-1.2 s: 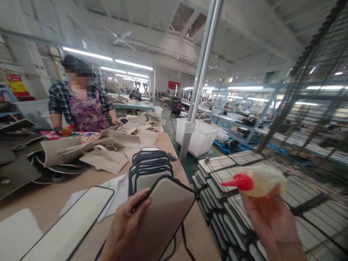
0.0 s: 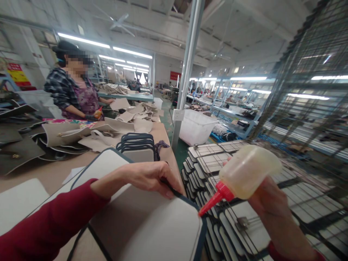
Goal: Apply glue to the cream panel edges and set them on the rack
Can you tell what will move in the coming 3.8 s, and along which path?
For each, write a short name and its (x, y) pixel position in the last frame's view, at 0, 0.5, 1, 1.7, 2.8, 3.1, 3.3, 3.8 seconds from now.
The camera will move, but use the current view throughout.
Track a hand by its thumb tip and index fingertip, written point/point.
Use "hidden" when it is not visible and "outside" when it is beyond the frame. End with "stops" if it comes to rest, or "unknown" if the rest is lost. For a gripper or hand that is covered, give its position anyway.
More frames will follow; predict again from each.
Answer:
cream panel with dark trim: (146, 221) (131, 216) (128, 219) (123, 224) (123, 214) (120, 213) (127, 210) (135, 196)
glue bottle with red nozzle: (246, 173) (246, 178) (240, 170) (244, 182) (238, 188) (243, 186) (246, 184) (254, 180)
left hand: (178, 202)/(186, 205) (165, 194)/(173, 195) (159, 186)/(165, 190) (158, 181)/(165, 184) (149, 171)/(158, 171) (149, 167)/(157, 165) (149, 165)/(157, 161) (154, 156)/(159, 153)
right hand: (264, 174)/(248, 156) (259, 180)/(249, 158) (249, 177)/(246, 156) (256, 183)/(243, 163) (248, 192)/(238, 165) unknown

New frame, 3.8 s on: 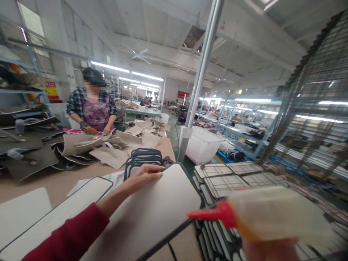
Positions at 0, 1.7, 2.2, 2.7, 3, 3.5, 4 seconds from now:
cream panel with dark trim: (140, 219) (120, 241) (117, 237) (122, 233) (139, 224) (146, 220) (146, 223)
glue bottle with red nozzle: (275, 215) hidden hidden (257, 207) (256, 199) (246, 187) (236, 190)
left hand: (164, 175)/(168, 171) (158, 192)/(165, 194) (154, 188)/(162, 187) (153, 179)/(160, 175) (156, 177)/(160, 173) (156, 176)/(154, 175) (155, 177)/(153, 177)

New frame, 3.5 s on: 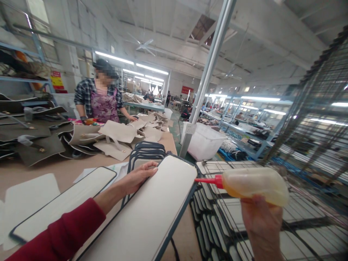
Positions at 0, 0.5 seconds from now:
glue bottle with red nozzle: (253, 186) (241, 188)
right hand: (255, 188)/(264, 180) (246, 191)/(249, 180)

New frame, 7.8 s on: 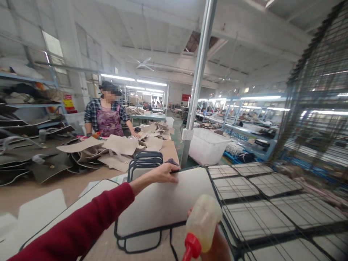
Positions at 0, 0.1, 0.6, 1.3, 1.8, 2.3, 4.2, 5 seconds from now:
cream panel with dark trim: (166, 203) (161, 205) (129, 229) (115, 233) (113, 234) (109, 234) (112, 227) (124, 229)
glue bottle with red nozzle: (203, 223) (205, 219) (241, 179) (224, 179) (227, 186) hidden hidden (231, 204)
left hand: (177, 183)/(182, 178) (174, 182)/(177, 179) (145, 202)/(154, 197) (134, 204)/(147, 199) (133, 202)/(148, 198) (131, 200)/(148, 197) (130, 196)/(143, 190) (137, 195)/(148, 190)
right hand: (215, 217)/(200, 209) (219, 220)/(205, 212) (247, 181)/(243, 172) (229, 182)/(225, 167) (232, 191)/(226, 168) unknown

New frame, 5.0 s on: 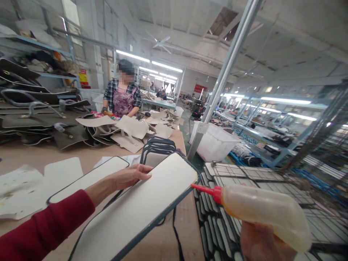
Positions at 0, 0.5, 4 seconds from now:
cream panel with dark trim: (140, 207) (144, 208) (136, 162)
glue bottle with red nozzle: (262, 210) (253, 209) (206, 187)
left hand: (154, 178)/(163, 175) (157, 178)/(163, 177) (129, 145)/(126, 147)
right hand: (257, 212)/(272, 202) (251, 214)/(262, 202) (212, 183)/(208, 169)

